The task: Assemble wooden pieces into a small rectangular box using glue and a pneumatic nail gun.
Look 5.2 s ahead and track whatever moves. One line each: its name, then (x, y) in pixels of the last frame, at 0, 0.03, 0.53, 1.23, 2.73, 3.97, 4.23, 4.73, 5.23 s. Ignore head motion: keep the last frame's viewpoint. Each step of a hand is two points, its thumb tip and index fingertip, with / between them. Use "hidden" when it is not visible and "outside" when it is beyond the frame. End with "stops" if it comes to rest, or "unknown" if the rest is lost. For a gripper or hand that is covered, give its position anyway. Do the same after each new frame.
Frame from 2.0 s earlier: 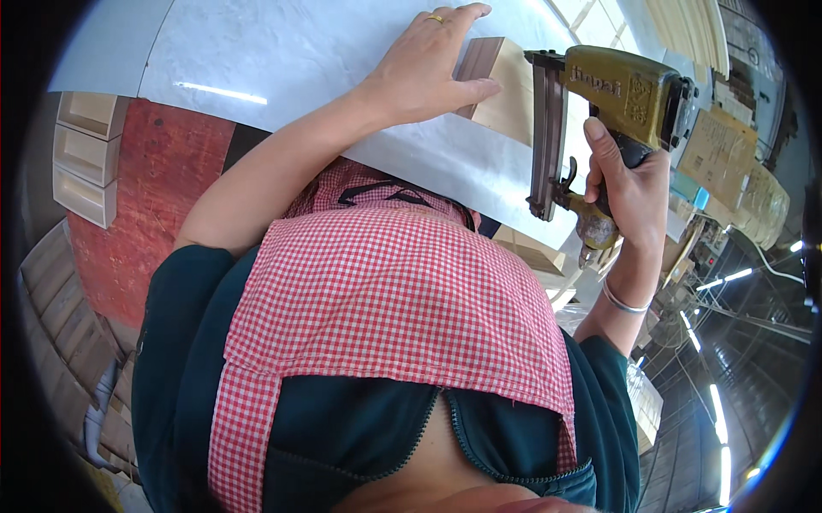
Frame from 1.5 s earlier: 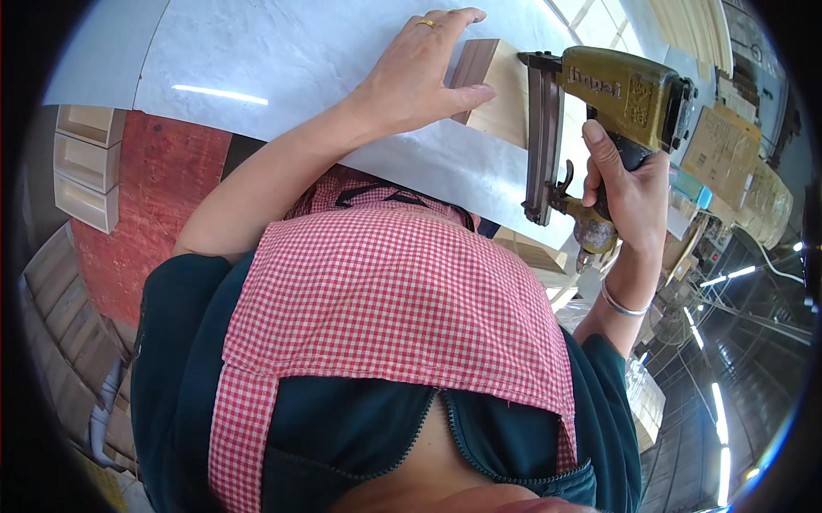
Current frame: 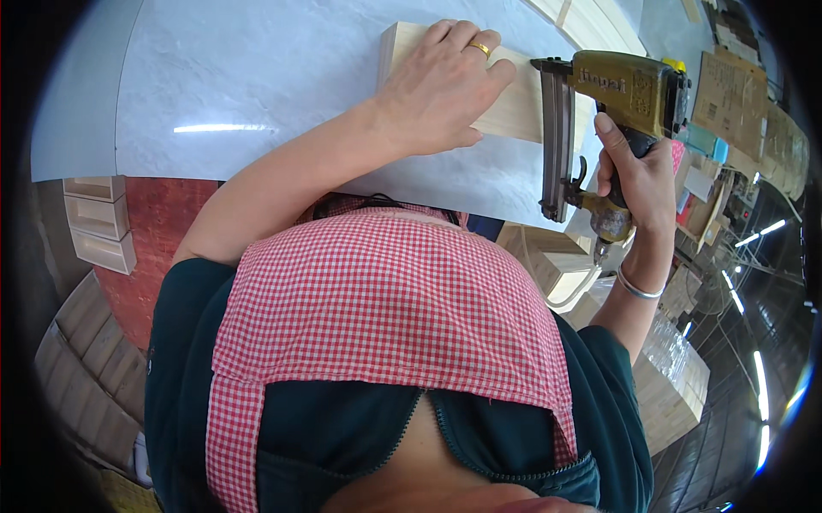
pneumatic nail gun: (616, 103) (618, 104) (628, 199) hidden hidden (579, 220) stops
rectangular wooden box: (495, 92) (495, 93) (489, 88) (106, 256) (110, 279) (107, 296) stops
foldable wooden frame strip: hidden hidden outside outside outside outside outside (392, 10) (396, 18)
left hand: (467, 112)/(486, 77) (467, 112)/(487, 77) (456, 108)/(468, 45) (144, 224)/(130, 208) (141, 269)/(136, 260) outside (236, 10)/outside (282, 16)/outside (292, 23)/outside
right hand: (595, 119)/(596, 136) (596, 119)/(597, 136) (616, 198)/(623, 198) (596, 167)/(603, 158) (494, 100)/(508, 85) (582, 88)/(591, 75) (515, 92)/(523, 69) (385, 97)/(397, 79) (355, 84)/(383, 75)

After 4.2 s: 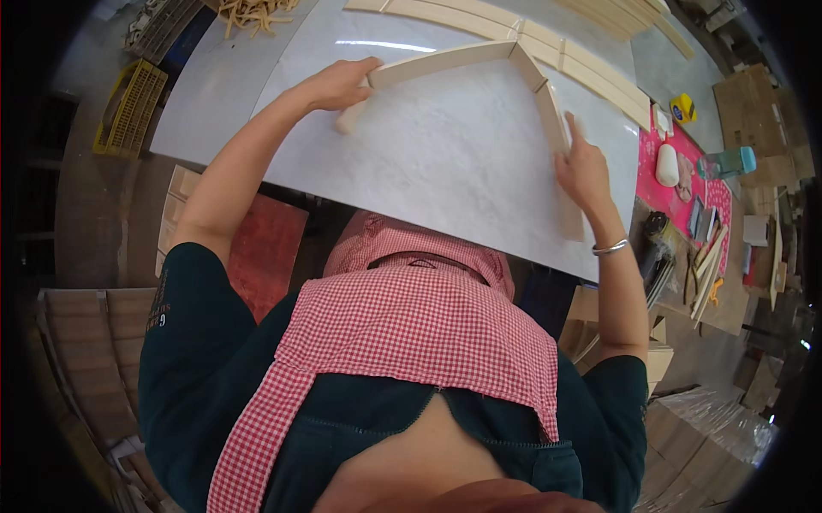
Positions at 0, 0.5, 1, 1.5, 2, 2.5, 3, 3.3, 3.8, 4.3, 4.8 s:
pneumatic nail gun: (656, 250) (656, 250) (656, 250) (656, 250) (656, 250) (654, 245) (671, 251) (624, 226) (521, 207) (527, 203) (517, 210)
foldable wooden frame strip: (482, 58) (466, 111) (469, 118) (469, 120) (468, 124) (491, 123) (506, 110) (516, 105) (506, 108) (501, 108) (496, 98)
left hand: (358, 87)/(372, 72) (391, 96)/(392, 79) (398, 101)/(400, 85) (390, 151)/(394, 105) (385, 153)/(385, 89) (411, 155)/(405, 89) (436, 152)/(421, 97) (453, 147)/(429, 98) (449, 154)/(426, 103) (448, 153)/(428, 101) (441, 123)/(433, 112)
right hand: (567, 156)/(569, 137) (466, 155)/(473, 140) (444, 147)/(463, 141) (428, 152)/(429, 130) (398, 162)/(384, 136) (647, 256)/(663, 262) (655, 254)/(664, 259) (595, 247)/(606, 244) (497, 236)/(513, 225) (487, 241)/(523, 220) (477, 250)/(516, 232)

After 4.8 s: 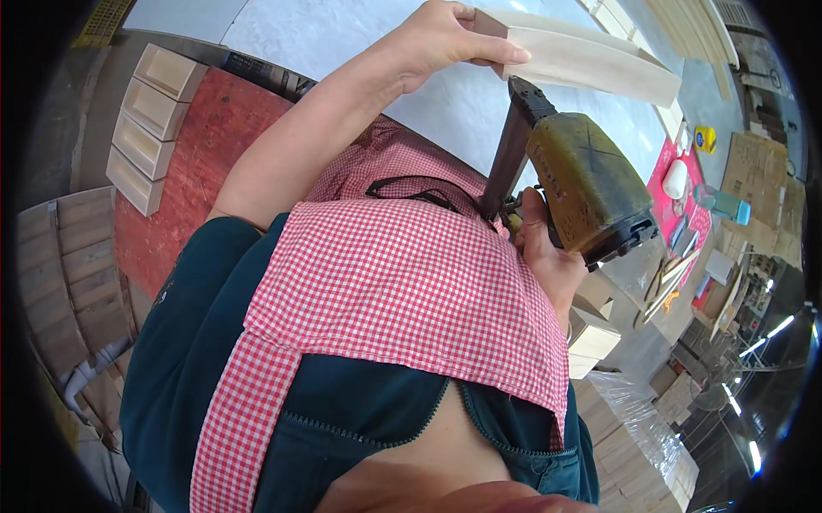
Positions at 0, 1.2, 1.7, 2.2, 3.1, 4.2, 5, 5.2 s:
pneumatic nail gun: (575, 180) (654, 233) (644, 250) stops
foldable wooden frame strip: (581, 58) (535, 60) (513, 54) stops
white glue bottle with red nozzle: (676, 178) (676, 178) (676, 178) (686, 176) (503, 57) (557, 38) (647, 139) (650, 149)
left hand: (531, 59)/(516, 41) (452, 56)/(454, 19) (389, 44)/(397, 7) (372, 47)/(378, 57) (462, 107)/(457, 102) (461, 108)/(445, 114) (455, 103)/(440, 108) (455, 105)/(440, 109)
right hand: (517, 203)/(550, 193) (627, 242)/(643, 237) (656, 229)/(667, 230) (678, 163)/(688, 172) (502, 70)/(540, 45) (547, 44)/(590, 38) (633, 136)/(661, 146) (637, 144)/(663, 155)

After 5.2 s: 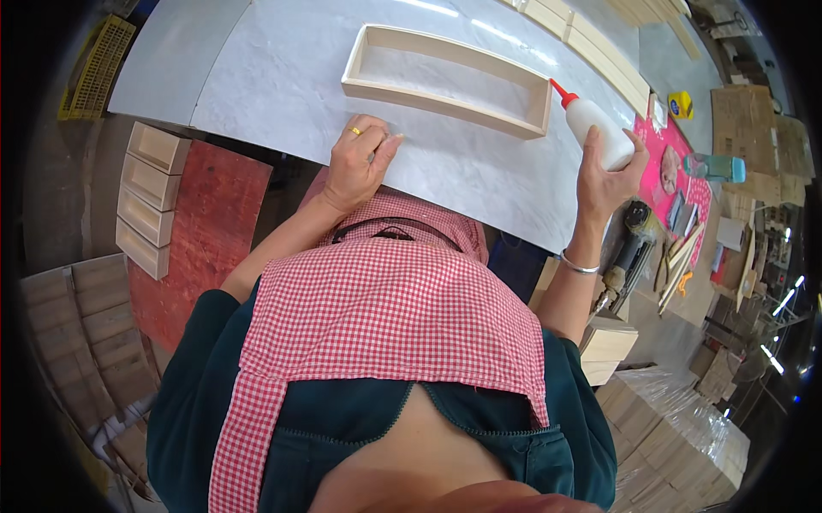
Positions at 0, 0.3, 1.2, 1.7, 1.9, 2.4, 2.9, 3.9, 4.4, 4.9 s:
white glue bottle with red nozzle: (597, 131) (596, 157) (403, 115) (514, 159) (555, 180) (606, 182) (659, 154) (662, 160) stops
thin wooden panel: hidden hidden hidden hidden hidden hidden hidden (645, 337) (451, 71) (481, 70)
left hand: (397, 142)/(384, 149) (396, 139)/(384, 147) (404, 144)/(390, 144) (401, 142)/(387, 145) (398, 142)/(384, 144) (385, 140)/(379, 141) (368, 138)/(367, 149) (340, 139)/(344, 130) (339, 131)/(331, 121) (344, 128)/(334, 113)
right hand: (592, 131)/(624, 133) (592, 154)/(625, 156) (421, 116)/(463, 89) (523, 156)/(563, 147) (559, 175)/(591, 173) (607, 182)/(626, 190) (638, 140)/(650, 148) (627, 315)/(641, 327) (525, 128)/(517, 58) (551, 112)/(531, 50)

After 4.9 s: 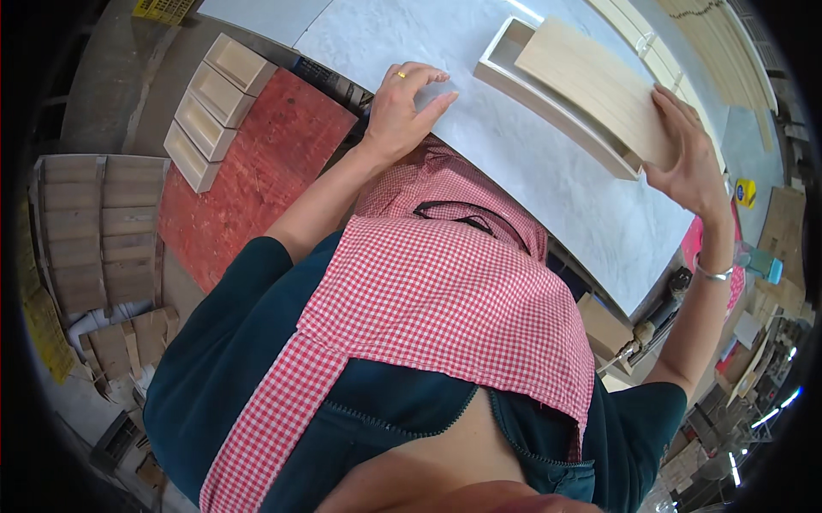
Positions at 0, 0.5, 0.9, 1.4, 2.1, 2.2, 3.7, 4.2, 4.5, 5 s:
thin wooden panel: (597, 92) (561, 79) (555, 82) (578, 97) (579, 101) (579, 98) (579, 100) (586, 105) (584, 104) (574, 99)
left hand: (450, 97)/(444, 79) (480, 68)/(476, 52) (479, 67)/(471, 61) (472, 68)/(469, 58) (461, 63)/(458, 53) (457, 66)/(454, 56) (594, 166)/(609, 138) (596, 158)/(613, 134) (601, 161)/(614, 134) (605, 157)/(620, 130)
right hand: (647, 156)/(647, 92) (615, 147)/(619, 86) (606, 132)/(610, 88) (635, 134)/(652, 111) (629, 186)/(630, 184) (628, 186)/(629, 184) (640, 142)/(642, 140) (626, 195)/(632, 187) (624, 189)/(627, 188) (666, 275)/(684, 284)

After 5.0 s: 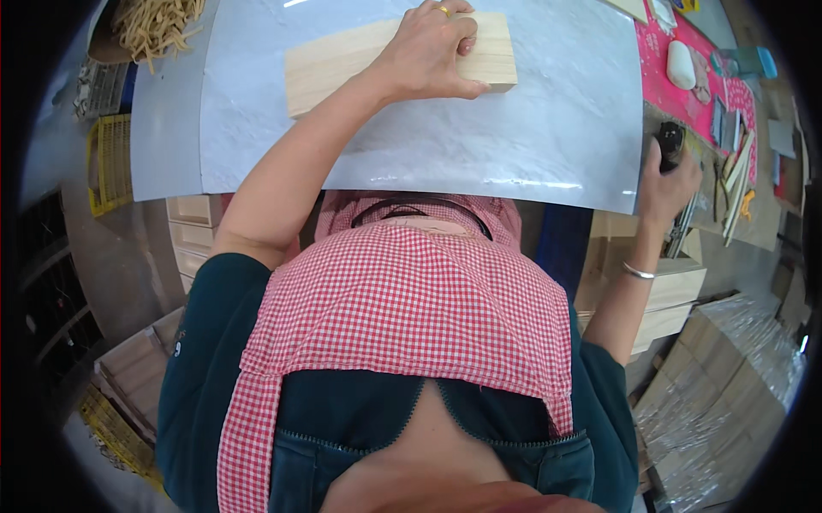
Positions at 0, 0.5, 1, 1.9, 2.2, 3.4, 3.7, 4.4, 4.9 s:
pneumatic nail gun: (673, 160) (696, 158) (616, 112) (602, 77) (595, 61) (609, 33) (590, 80) (576, 89) (502, 84)
foldable wooden frame strip: (405, 87) (392, 86) (398, 89) (399, 89) (395, 91) (418, 91) (439, 74) (453, 67) (437, 58)
thin wooden panel: (401, 58) (396, 60) (406, 68) (407, 70) (404, 72) (405, 62) (426, 46) (450, 43) (445, 35)
left hand: (477, 80)/(469, 43) (497, 85)/(471, 55) (505, 90)/(482, 58) (504, 83)/(494, 48) (501, 83)/(490, 47) (362, 120)/(358, 75) (373, 107)/(366, 78) (397, 98)/(389, 72) (398, 101)/(391, 63)
right hand: (651, 144)/(678, 140) (674, 173)/(686, 179) (593, 142)/(607, 143) (581, 97)/(597, 117) (577, 85)/(596, 105) (595, 63)/(619, 82) (576, 113)/(596, 124) (548, 117)/(569, 132) (486, 131)/(511, 121)

